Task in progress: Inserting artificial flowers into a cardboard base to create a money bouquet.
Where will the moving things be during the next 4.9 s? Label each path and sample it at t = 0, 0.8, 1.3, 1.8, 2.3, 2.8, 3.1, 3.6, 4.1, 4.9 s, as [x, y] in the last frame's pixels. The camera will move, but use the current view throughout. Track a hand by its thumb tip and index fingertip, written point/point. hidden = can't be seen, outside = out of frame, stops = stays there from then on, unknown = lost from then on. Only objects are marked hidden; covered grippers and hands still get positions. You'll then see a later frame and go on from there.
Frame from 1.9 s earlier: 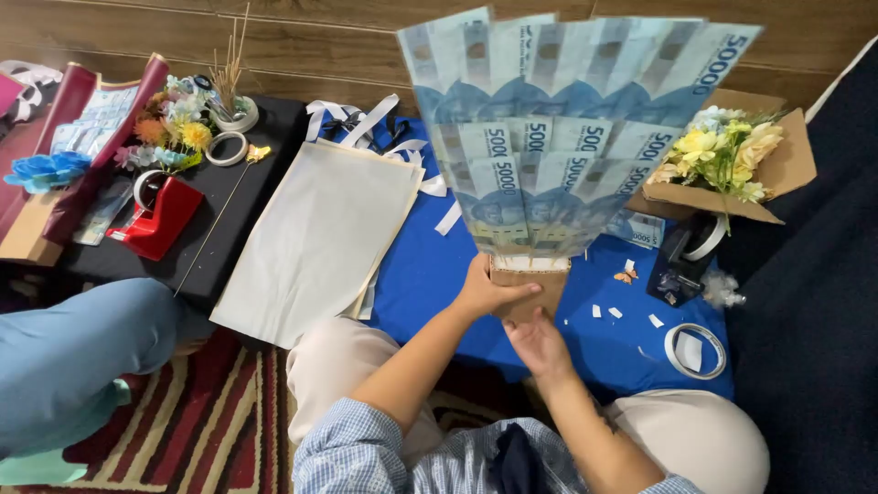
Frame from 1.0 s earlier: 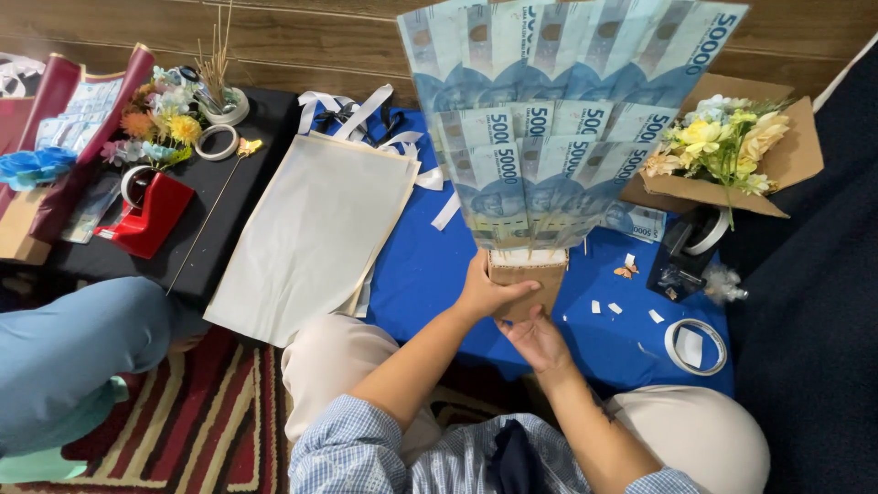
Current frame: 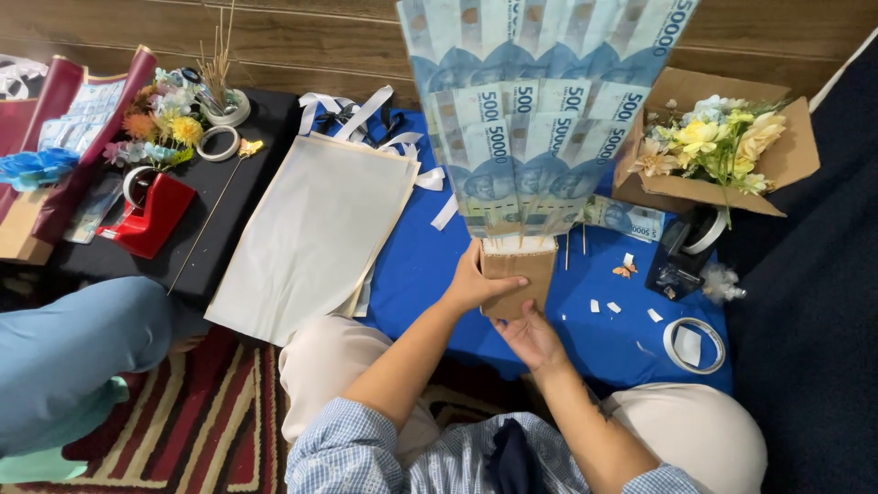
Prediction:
money bouquet with cardboard base: [528, 137] [505, 138] [430, 110] [417, 115] [414, 117] [422, 118] [422, 117] [413, 119] [411, 120] [463, 132]
white artificial flower: hidden hidden [540, 219] [540, 219] [554, 234] [541, 248] [545, 260] stops
pink two-bloom flower stem: hidden hidden [499, 194] [499, 194] [499, 194] [499, 194] [499, 194] [499, 194] [499, 194] [571, 203]
left hand: [524, 285]/[500, 237] [518, 280]/[493, 244] [482, 236]/[446, 211] [479, 236]/[442, 211] [476, 238]/[440, 214] [474, 239]/[439, 214] [474, 239]/[437, 213] [473, 233]/[434, 210] [471, 237]/[436, 214] [492, 265]/[467, 230]
right hand: [534, 297]/[524, 286] [523, 290]/[516, 285] [522, 290]/[524, 279] [552, 254]/[530, 232] [566, 238]/[564, 228] [557, 249]/[555, 229] [574, 243]/[563, 228] [517, 249]/[505, 240] [522, 267]/[504, 252] [565, 234]/[567, 222]

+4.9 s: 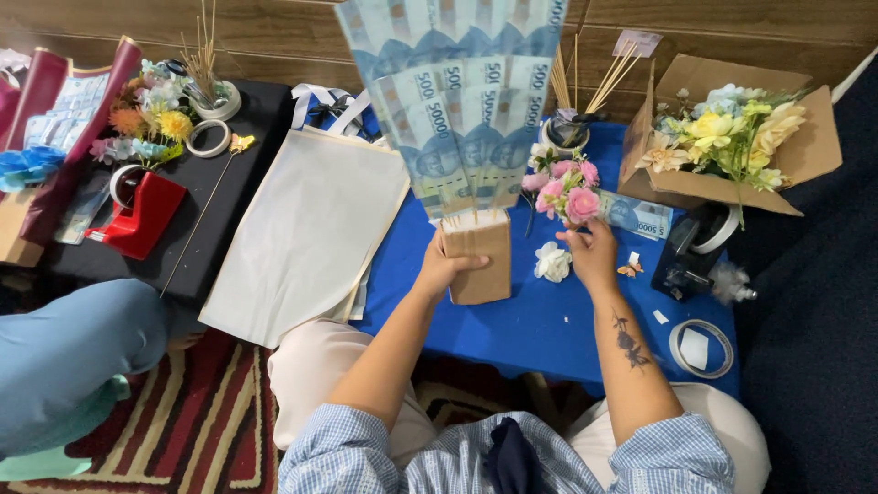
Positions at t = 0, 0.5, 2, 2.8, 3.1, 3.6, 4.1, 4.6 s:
money bouquet with cardboard base: [462, 130] [499, 145] [514, 152] [519, 155] [520, 156] [519, 155] [518, 157] [510, 154]
pink two-bloom flower stem: [569, 203] [637, 184] [560, 194] [559, 201] [557, 204] stops
left hand: [490, 265]/[466, 229] [503, 284]/[485, 245] [509, 290]/[492, 250] stops
right hand: [567, 234]/[568, 222] [591, 217]/[602, 211] [537, 227]/[544, 231] [537, 226]/[544, 233] [536, 233]/[544, 238] [528, 236]/[542, 239] [532, 238]/[545, 238] [536, 239]/[555, 246]

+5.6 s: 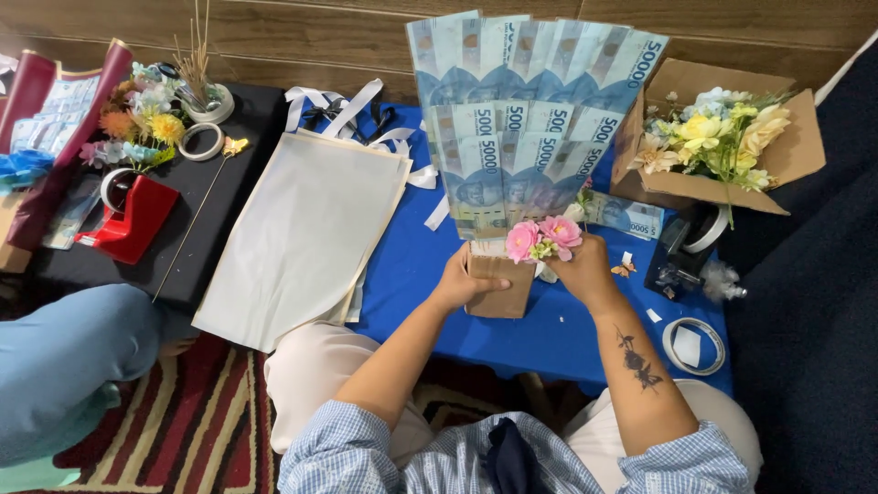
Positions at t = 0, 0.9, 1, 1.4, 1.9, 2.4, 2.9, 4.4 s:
money bouquet with cardboard base: [514, 154] [511, 153] [509, 152] [510, 151] [511, 149] [434, 117] [398, 126] [384, 124]
pink two-bloom flower stem: [543, 242] [544, 246] [543, 253] [541, 236] [545, 224] [491, 178] [454, 168] [446, 161]
left hand: [509, 290]/[493, 250] [510, 289]/[495, 250] [509, 288]/[493, 249] [510, 289]/[494, 248] [508, 287]/[492, 248] [476, 248]/[449, 217] [455, 239]/[423, 214] [449, 236]/[417, 217]
right hand: [542, 254]/[549, 253] [546, 249]/[550, 244] [542, 246]/[549, 242] [541, 245]/[551, 240] [538, 245]/[546, 247] [618, 223]/[614, 212] [583, 244]/[583, 235] [501, 219]/[506, 214]

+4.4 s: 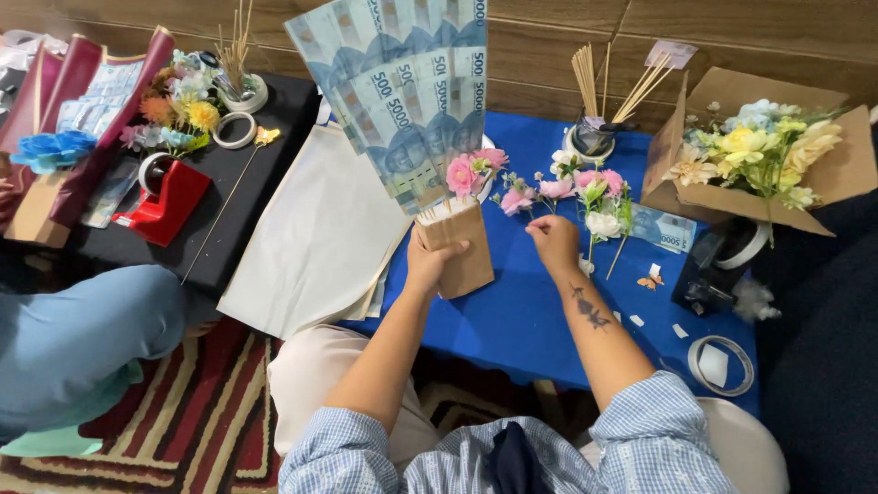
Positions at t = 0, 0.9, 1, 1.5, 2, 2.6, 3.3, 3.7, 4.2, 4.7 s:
money bouquet with cardboard base: [416, 130] [491, 146] [494, 146] [467, 139] [469, 141] [483, 144] [506, 150] [515, 155] [541, 158] [564, 165]
pink two-bloom flower stem: [473, 170] [535, 192] [537, 194] [514, 178] [517, 182] [528, 189] [546, 210] [553, 209] [570, 220] [608, 230]
pink carnation stem with pale sprigs: [519, 199] [630, 203] [635, 202] [641, 200] [621, 210] [626, 217] [612, 211] [632, 213] [604, 246] [567, 252]
left hand: [471, 244]/[441, 223] [525, 269]/[498, 240] [526, 271]/[498, 240] [507, 259]/[478, 233] [509, 260]/[479, 239] [514, 268]/[487, 241] [522, 283]/[500, 243] [527, 286]/[506, 249] [542, 292]/[518, 252] [546, 300]/[526, 259]
right hand: [526, 230]/[531, 226] [622, 237]/[634, 229] [618, 239]/[635, 226] [654, 221]/[645, 217] [627, 234]/[630, 233] [620, 237]/[629, 229] [613, 234]/[617, 225] [617, 240]/[630, 224] [593, 238]/[597, 248] [570, 245]/[567, 247]

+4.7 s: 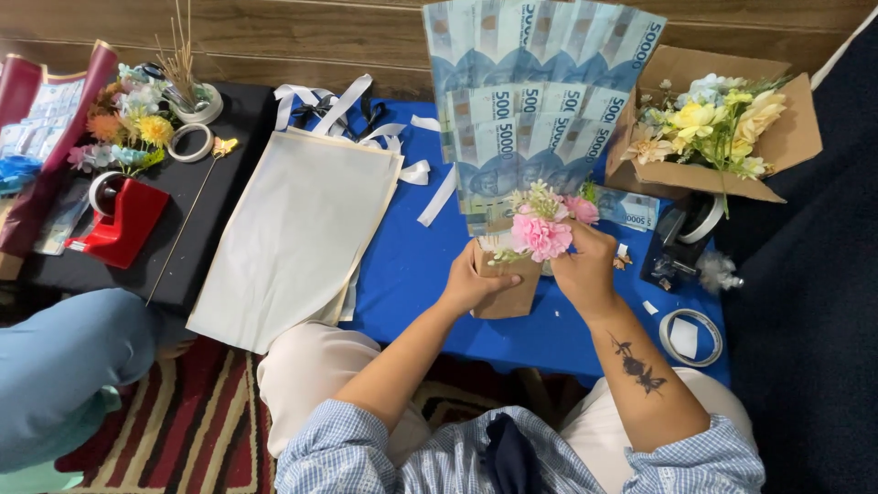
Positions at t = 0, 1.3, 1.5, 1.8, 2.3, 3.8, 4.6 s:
pink two-bloom flower stem: [575, 210] [579, 216] [581, 217] [583, 219] [587, 222] hidden [594, 225]
pink carnation stem with pale sprigs: [540, 233] [529, 210] [528, 210] [527, 212] [527, 212] [519, 236] [518, 229]
right hand: [542, 227]/[540, 229] [539, 223]/[539, 233] [536, 223]/[534, 233] [535, 226]/[536, 236] [538, 234]/[541, 241] [537, 229]/[511, 215] [541, 230]/[518, 222]

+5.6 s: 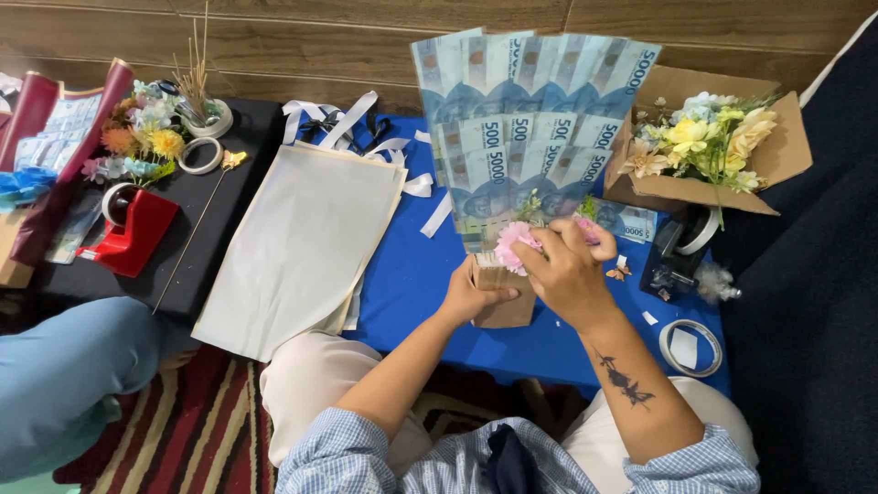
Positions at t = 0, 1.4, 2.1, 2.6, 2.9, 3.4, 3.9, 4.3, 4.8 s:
pink two-bloom flower stem: [584, 231] [574, 224] [572, 225] [580, 233] [568, 241] [550, 252] hidden hidden hidden
pink carnation stem with pale sprigs: [517, 244] [512, 239] [508, 236] [512, 250] [508, 255] [512, 253] [503, 255] [506, 262] [507, 253]
right hand: [525, 248]/[511, 244] [502, 276]/[511, 232] [526, 256]/[505, 234] [528, 251]/[507, 243] [522, 253]/[498, 247] [547, 267]/[535, 222] [513, 258]/[503, 259] [513, 269]/[509, 277] [508, 254]/[507, 250]

